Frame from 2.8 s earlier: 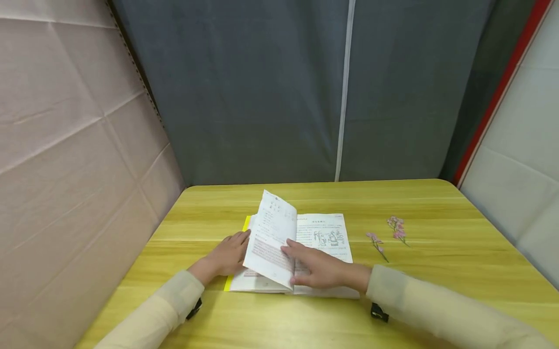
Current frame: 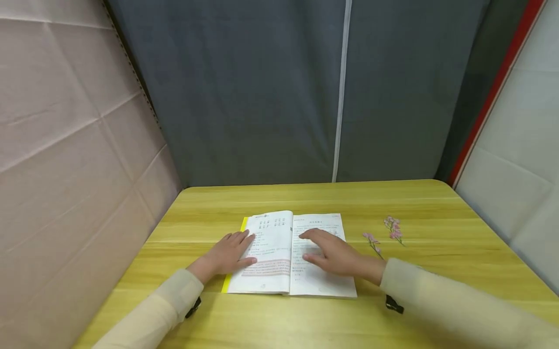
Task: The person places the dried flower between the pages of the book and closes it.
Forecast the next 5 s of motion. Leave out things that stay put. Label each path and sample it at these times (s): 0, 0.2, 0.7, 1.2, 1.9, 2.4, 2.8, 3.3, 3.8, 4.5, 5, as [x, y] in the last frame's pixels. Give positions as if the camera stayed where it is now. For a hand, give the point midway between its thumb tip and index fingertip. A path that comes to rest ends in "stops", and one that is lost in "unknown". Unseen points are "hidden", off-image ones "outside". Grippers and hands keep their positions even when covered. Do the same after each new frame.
bushy pink dried flower sprig: [394, 229] [394, 229] [394, 229] [394, 229] [393, 226] [395, 226] [396, 224] [390, 223] [365, 222] [326, 227] [309, 235]

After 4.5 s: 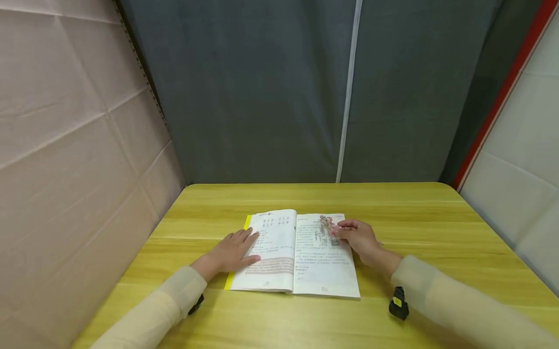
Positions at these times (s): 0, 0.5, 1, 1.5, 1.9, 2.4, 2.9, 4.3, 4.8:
bushy pink dried flower sprig: [330, 227] [313, 234] [306, 239] stops
right hand: [336, 229] [319, 238] [312, 244] [308, 245] [317, 239] [328, 225] [331, 226] [332, 222] [333, 199]

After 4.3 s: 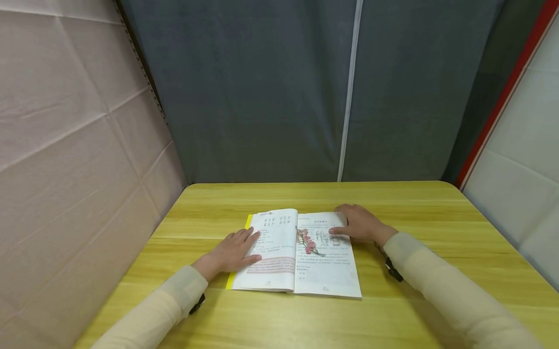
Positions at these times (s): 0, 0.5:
right hand: [333, 221] [334, 199]

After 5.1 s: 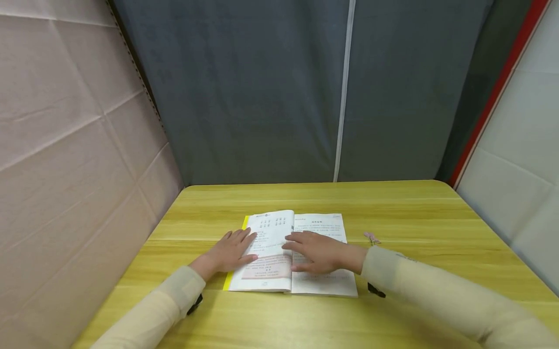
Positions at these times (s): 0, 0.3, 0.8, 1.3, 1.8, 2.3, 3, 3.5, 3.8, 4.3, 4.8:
slender pink dried flower with green stem: [372, 238] [372, 238] [372, 238] [372, 238] [372, 238] [373, 240] [377, 240] [369, 230] [353, 229] [323, 233] [306, 239]
right hand: [286, 260] [305, 250] [342, 230] [374, 229] [375, 237] [374, 242] [376, 236] [367, 228] [352, 225] [321, 230] [306, 237]

